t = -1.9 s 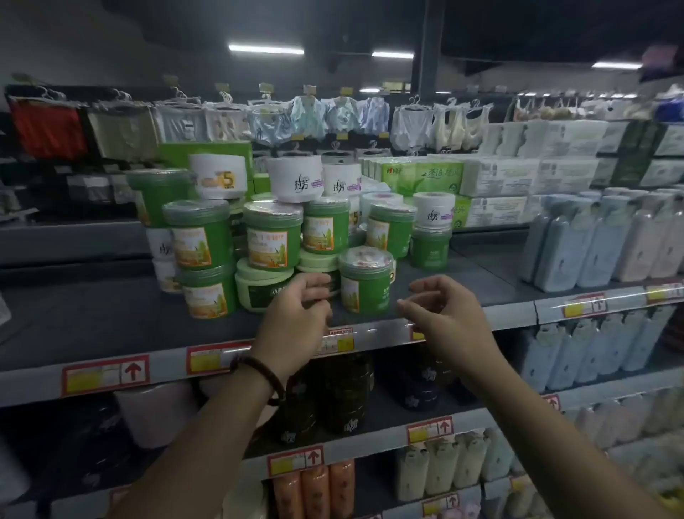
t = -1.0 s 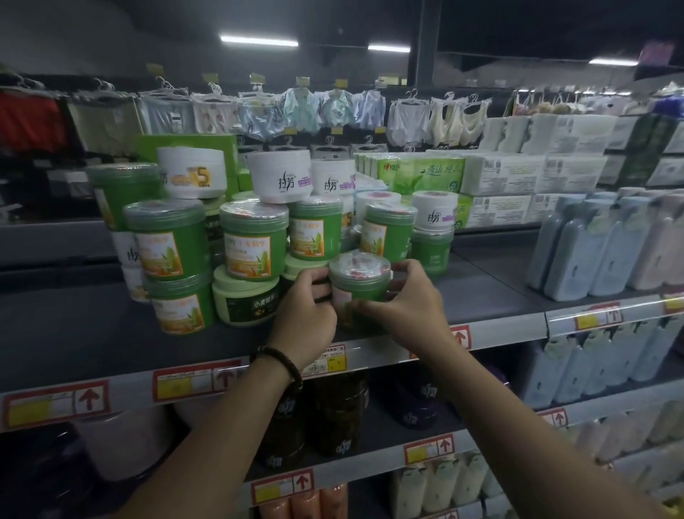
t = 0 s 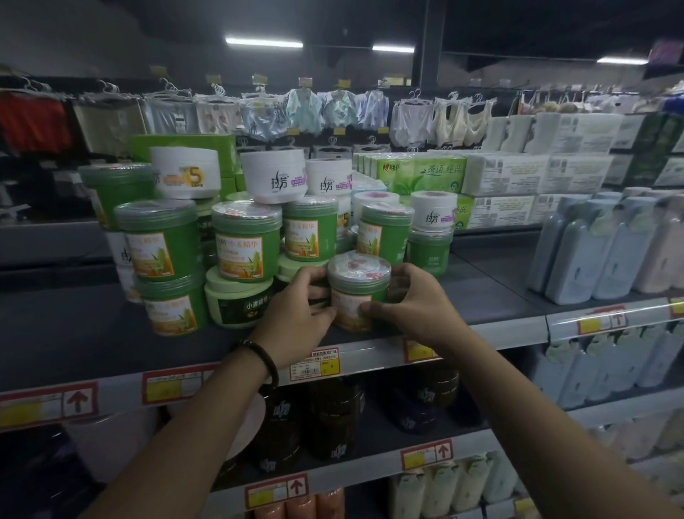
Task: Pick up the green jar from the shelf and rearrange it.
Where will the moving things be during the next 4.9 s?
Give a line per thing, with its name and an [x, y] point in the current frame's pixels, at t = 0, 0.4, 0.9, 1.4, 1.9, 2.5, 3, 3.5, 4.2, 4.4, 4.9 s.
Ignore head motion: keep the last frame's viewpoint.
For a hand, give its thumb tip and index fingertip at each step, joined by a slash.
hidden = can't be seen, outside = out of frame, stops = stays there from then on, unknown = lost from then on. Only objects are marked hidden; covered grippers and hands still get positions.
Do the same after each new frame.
green jar with orange label: [358, 291] [357, 292] [353, 292] [355, 292] [361, 282] [211, 311] outside outside outside outside outside
left hand: [330, 307]/[329, 272] [321, 306]/[331, 263] [335, 305]/[324, 268] [347, 304]/[332, 268] [352, 298]/[325, 256] [212, 322]/[200, 262] [16, 390]/[3, 300] outside outside outside outside
right hand: [355, 310]/[380, 273] [352, 318]/[381, 277] [354, 318]/[369, 283] [357, 316]/[367, 283] [375, 305]/[372, 262] [256, 331]/[259, 276] [49, 374]/[73, 304] [4, 336]/[11, 289] [1, 315]/[41, 275] [6, 318]/[40, 286] [5, 315]/[39, 283]

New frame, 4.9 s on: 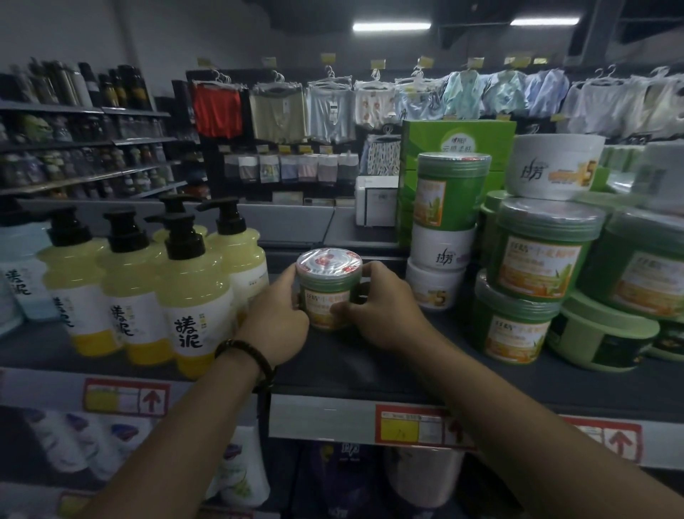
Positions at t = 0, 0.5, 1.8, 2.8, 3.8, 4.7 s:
green jar with orange label: [328, 289] [327, 287] [334, 271] stops
green jar with orange label: [450, 192] [450, 192] [450, 192] [446, 189] [409, 189] [326, 245]
left hand: [290, 322]/[302, 258] [299, 317]/[302, 262] [442, 219]/[405, 175] [455, 204]/[445, 180] [459, 190]/[381, 149] [364, 243]/[288, 200]
right hand: [334, 307]/[352, 277] [334, 304]/[351, 273] [459, 160]/[461, 137] [443, 166]/[461, 156] [414, 163]/[430, 142] [346, 291]/[369, 210]

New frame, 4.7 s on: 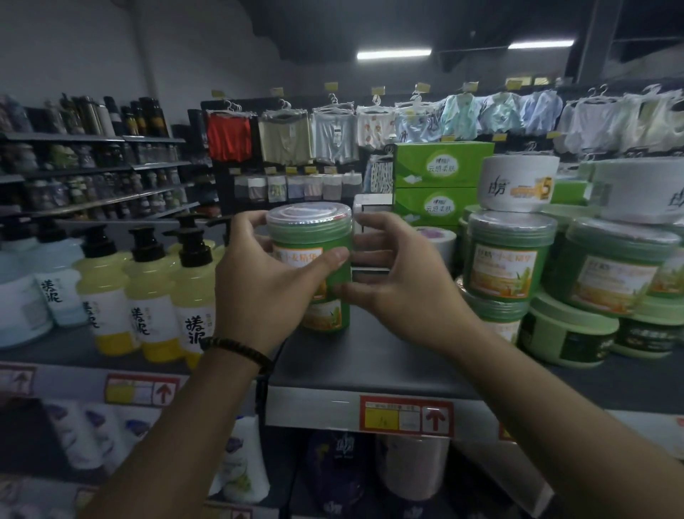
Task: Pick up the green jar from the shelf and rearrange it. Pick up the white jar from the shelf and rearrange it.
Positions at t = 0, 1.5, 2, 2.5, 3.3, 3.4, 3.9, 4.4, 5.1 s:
green jar with orange label: [310, 250] [317, 322] [312, 327] [310, 329] [319, 334] stops
left hand: [343, 250]/[281, 215] [284, 354]/[287, 289] [277, 360]/[287, 299] [272, 362]/[283, 301] [307, 301]/[299, 260] [327, 285]/[322, 251] [418, 247]/[409, 217] [443, 248]/[419, 220] [455, 260]/[416, 238]
right hand: [330, 291]/[352, 223] [313, 354]/[341, 293] [309, 358]/[337, 298] [311, 360]/[331, 298] [344, 314]/[351, 278] [365, 296]/[363, 278] [416, 293]/[411, 282] [448, 307]/[439, 304] [455, 322]/[449, 315]

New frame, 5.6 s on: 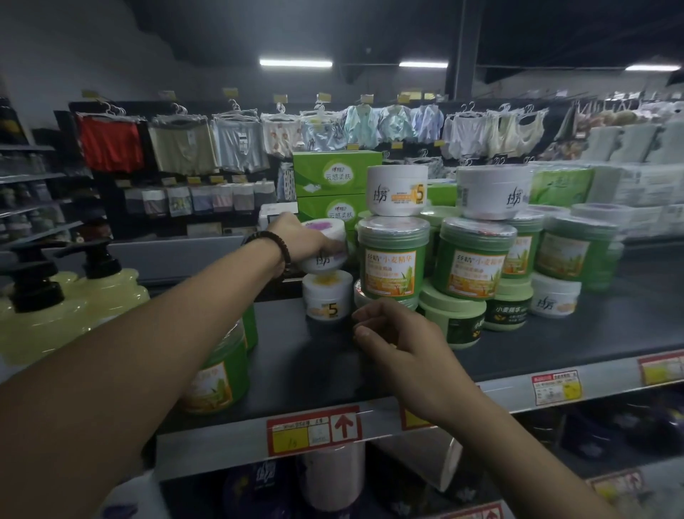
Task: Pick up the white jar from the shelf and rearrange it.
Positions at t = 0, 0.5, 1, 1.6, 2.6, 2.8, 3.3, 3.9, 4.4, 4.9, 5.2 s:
white jar with purple label: [322, 244] [309, 225] [352, 231] [415, 290] [615, 331] [671, 321] outside outside outside outside outside
left hand: [348, 245]/[316, 240] [333, 223]/[305, 211] [397, 236]/[336, 197] [466, 312]/[396, 244] [667, 369]/[598, 297] outside/[652, 287] outside outside outside outside outside
right hand: [360, 330]/[356, 322] [363, 323]/[360, 317] [410, 282]/[410, 257] [455, 319]/[435, 280] [683, 360]/[641, 317] outside outside outside outside outside outside

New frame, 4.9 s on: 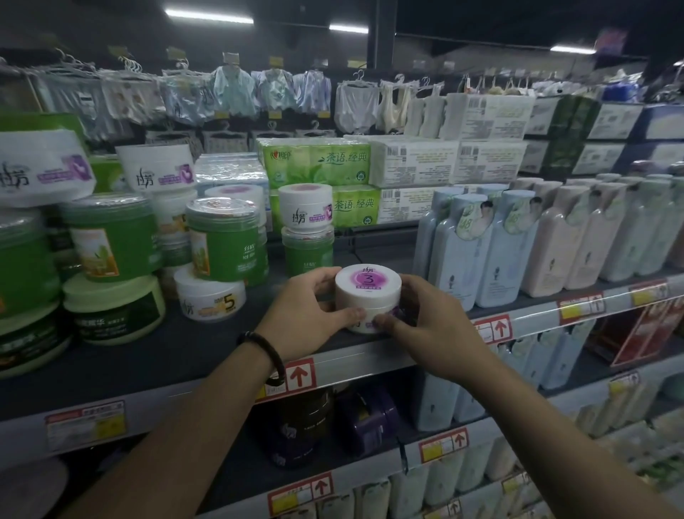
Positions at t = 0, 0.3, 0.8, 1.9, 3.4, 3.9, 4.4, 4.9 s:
white jar with purple label: [306, 207] [306, 207] [306, 207] [306, 207] [328, 203] [352, 218] [359, 238] [356, 252]
left hand: [361, 315]/[350, 272] [365, 316]/[354, 272] [372, 306]/[360, 271] [278, 142]/[299, 169] [303, 139]/[327, 168] [331, 147]/[348, 181] [342, 177]/[342, 206] [347, 196]/[348, 228]
right hand: [378, 316]/[387, 274] [386, 315]/[383, 279] [410, 310]/[399, 270] [337, 186]/[329, 195] [338, 183]/[339, 189] [349, 213]/[363, 207] [361, 194]/[370, 208] [356, 206]/[365, 226]

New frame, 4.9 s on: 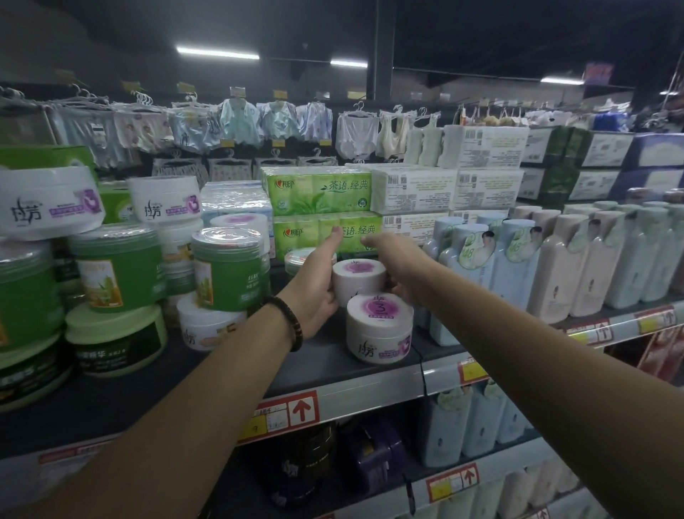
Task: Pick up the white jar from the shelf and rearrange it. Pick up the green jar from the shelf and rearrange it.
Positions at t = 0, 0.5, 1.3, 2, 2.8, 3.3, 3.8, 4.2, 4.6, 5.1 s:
green jar with orange label: [299, 263] [299, 263] [299, 263] [299, 270] [301, 270] [297, 253] [295, 228] [290, 205] [270, 194] [149, 238]
left hand: [350, 227]/[351, 257] [346, 238]/[365, 272] [324, 246]/[330, 266] [281, 228]/[313, 250] [279, 229]/[293, 249] [292, 221]/[305, 246] [287, 188]/[306, 215] [282, 159]/[303, 189] [261, 165]/[314, 190] [253, 235]/[288, 239]
right hand: [359, 236]/[368, 254] [358, 249]/[370, 259] [357, 238]/[355, 255] [308, 263]/[328, 265] [291, 272]/[323, 261] [291, 251]/[329, 247] [290, 225]/[326, 219] [287, 200]/[329, 171] [290, 193]/[341, 154] [272, 211]/[340, 162]

